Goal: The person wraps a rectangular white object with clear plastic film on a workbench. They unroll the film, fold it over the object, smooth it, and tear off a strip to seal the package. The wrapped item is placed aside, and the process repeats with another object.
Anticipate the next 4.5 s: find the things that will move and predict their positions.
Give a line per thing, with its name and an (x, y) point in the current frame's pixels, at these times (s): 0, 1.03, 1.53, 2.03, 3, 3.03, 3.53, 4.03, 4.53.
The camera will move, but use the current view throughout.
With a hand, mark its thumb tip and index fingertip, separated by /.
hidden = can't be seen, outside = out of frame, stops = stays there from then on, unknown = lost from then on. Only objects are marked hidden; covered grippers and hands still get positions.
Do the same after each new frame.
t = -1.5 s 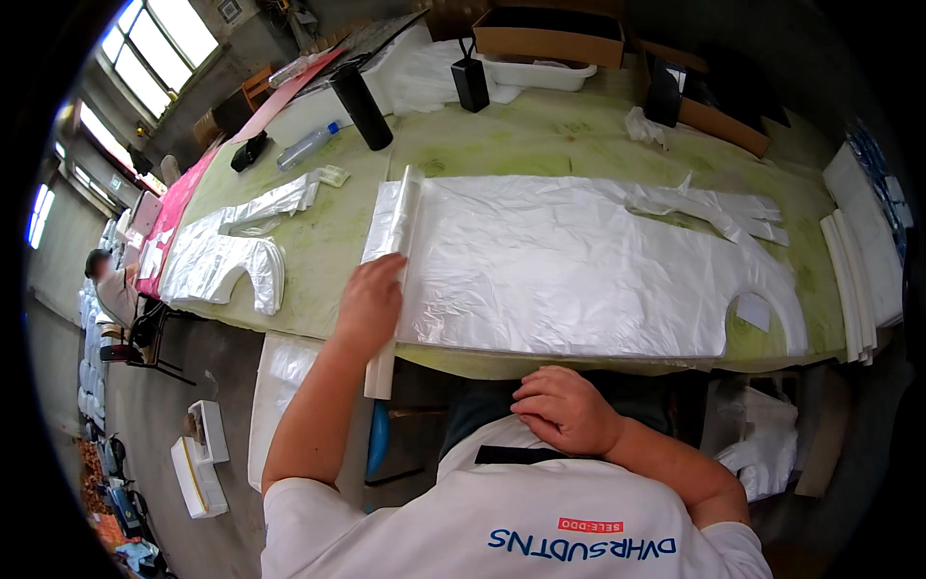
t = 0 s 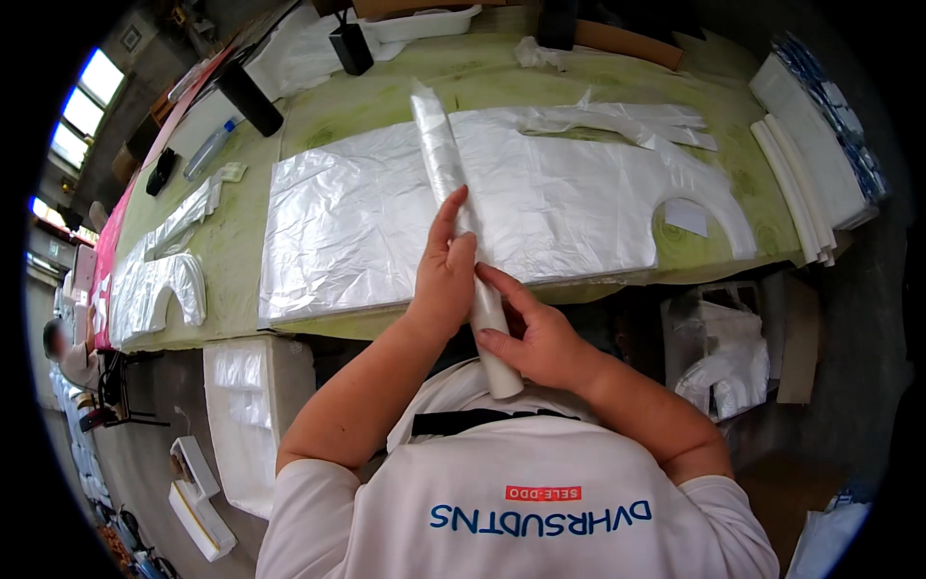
white rolling tube: (464, 243) (538, 276) (538, 275) (519, 260) (636, 315) (628, 302) (557, 156) stops
thin white plastic sheet: (453, 203) (513, 247) (513, 246) (501, 236) (486, 219) (487, 221) (495, 249) (492, 271) (490, 224)
left hand: (464, 239)/(459, 192) (472, 164)/(455, 178) (477, 144)/(456, 173) (444, 154)/(446, 156) (503, 300)/(500, 208) (501, 312)/(503, 222) (484, 319)/(522, 277) (482, 307)/(499, 260) (469, 260)/(447, 189)
right hand: (478, 342)/(478, 268) (585, 371)/(571, 308) (585, 376)/(571, 317) (562, 350)/(560, 272) (668, 399)/(680, 361) (667, 386)/(678, 347) (606, 194)/(611, 161) (519, 277)/(511, 259) (514, 240)/(522, 229)

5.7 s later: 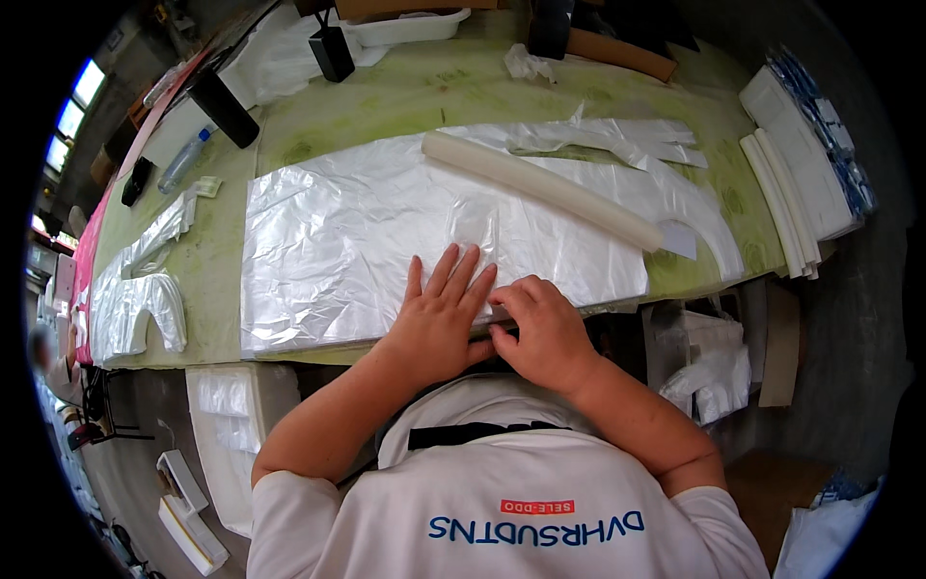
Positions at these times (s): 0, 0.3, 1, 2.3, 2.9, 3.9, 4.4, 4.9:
white rolling tube: (547, 187) (547, 187) (547, 187) (547, 187) (547, 187) (547, 187) (541, 183) (502, 255)
thin white plastic sheet: (475, 261) (467, 277) (475, 285) (469, 315) (487, 365) (242, 430) hidden hidden
left hand: (492, 341)/(487, 267) (489, 362)/(476, 283) (444, 307)/(447, 290) (462, 346)/(474, 335) (467, 377)/(463, 361) (254, 427)/(250, 421) (287, 375)/(284, 362) (517, 306)/(530, 271)
right hand: (502, 326)/(499, 302) (505, 341)/(497, 329) (502, 310)/(504, 298) (496, 318)/(487, 280) (507, 344)/(508, 330) (503, 352)/(498, 344) (625, 258)/(615, 219) (517, 359)/(525, 310)

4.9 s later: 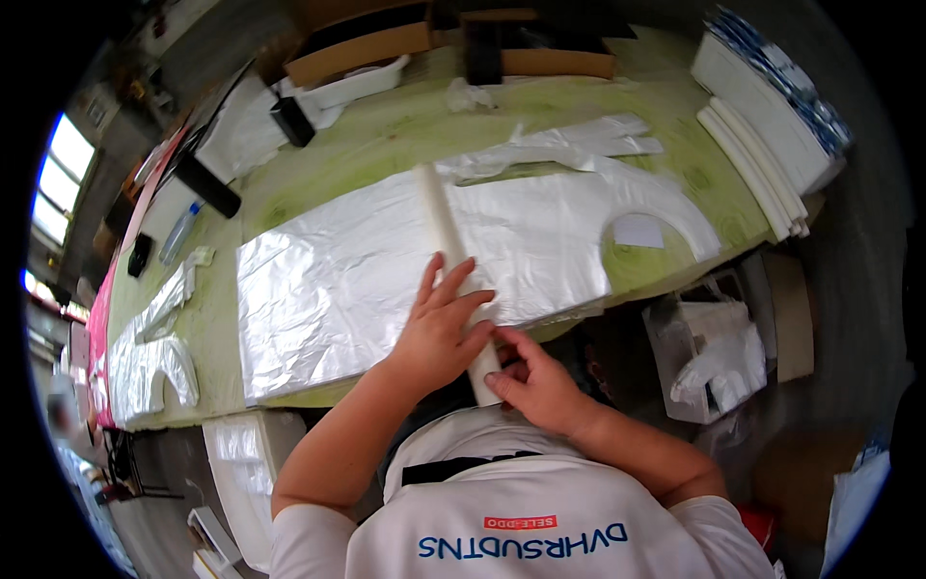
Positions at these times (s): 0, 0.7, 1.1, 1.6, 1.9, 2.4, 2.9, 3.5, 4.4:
white rolling tube: (457, 282) (458, 289) (458, 289) (458, 289) (458, 289) (458, 289) (446, 292) (440, 293) (406, 303)
thin white plastic sheet: (485, 253) (501, 240) (508, 232) (523, 252) (419, 250) (397, 277) (357, 281) stops
left hand: (481, 328)/(487, 292) (549, 275)/(542, 268) (536, 258)/(526, 257) (564, 173)/(550, 168) (371, 177)/(360, 155) (372, 275)/(372, 237) (434, 308)/(424, 265) (313, 308)/(301, 291) (435, 322)/(427, 272)
right hand: (489, 378)/(493, 331) (566, 374)/(563, 358) (573, 245)/(574, 218) (587, 215)/(579, 183) (609, 199)/(616, 170) (615, 194)/(616, 175) (482, 336)/(471, 319) (468, 346)/(458, 328) (455, 285)/(448, 247)

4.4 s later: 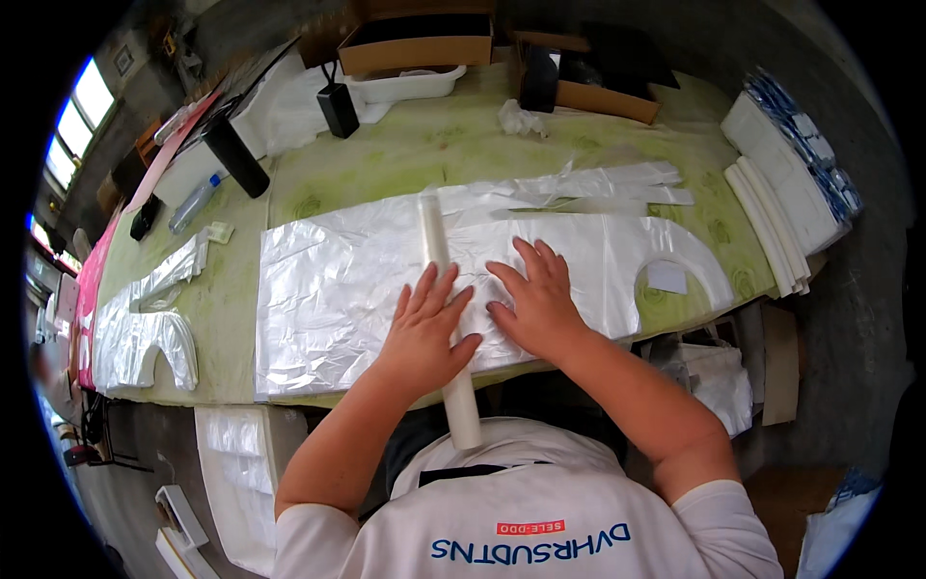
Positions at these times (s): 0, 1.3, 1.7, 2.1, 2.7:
white rolling tube: (446, 318) (441, 320) (429, 320) (365, 328) (288, 338)
thin white plastic sheet: (391, 289) (379, 290) (353, 297) (339, 295) (285, 302)
left hand: (472, 340)/(470, 290) (447, 338)/(439, 285) (451, 330)/(469, 299) (397, 344)/(384, 327) (318, 349)/(279, 312)
right hand: (493, 306)/(492, 268) (473, 295)/(465, 241) (419, 371)/(398, 344) (470, 403)/(456, 395) (485, 429)/(472, 425)

